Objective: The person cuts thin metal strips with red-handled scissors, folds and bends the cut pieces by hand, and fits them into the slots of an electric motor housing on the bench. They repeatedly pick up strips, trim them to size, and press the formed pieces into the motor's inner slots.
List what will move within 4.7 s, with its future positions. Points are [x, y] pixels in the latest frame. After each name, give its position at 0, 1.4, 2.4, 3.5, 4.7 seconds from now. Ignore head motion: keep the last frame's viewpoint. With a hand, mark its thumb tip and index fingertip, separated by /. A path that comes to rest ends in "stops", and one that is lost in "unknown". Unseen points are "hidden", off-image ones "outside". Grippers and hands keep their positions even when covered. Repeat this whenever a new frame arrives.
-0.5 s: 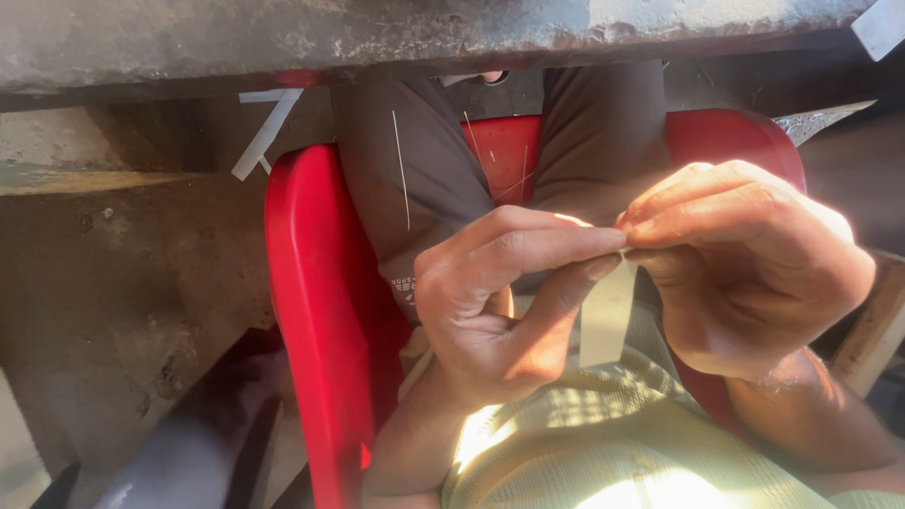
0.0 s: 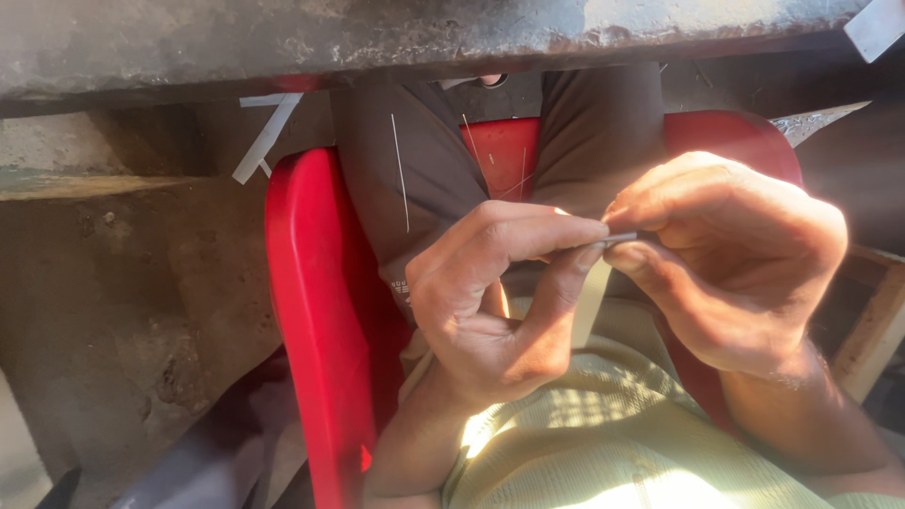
thin whitish strip: [594, 290] [585, 274] [581, 240] [571, 275] [596, 286]
left hand: [591, 245]/[586, 228] [576, 227]/[573, 216] [572, 211]/[576, 200] [570, 241]/[592, 201] [589, 241]/[597, 214]
right hand: [624, 244]/[634, 214] [618, 227]/[623, 200] [594, 207]/[616, 198] [645, 281]/[636, 197] [618, 246]/[629, 216]

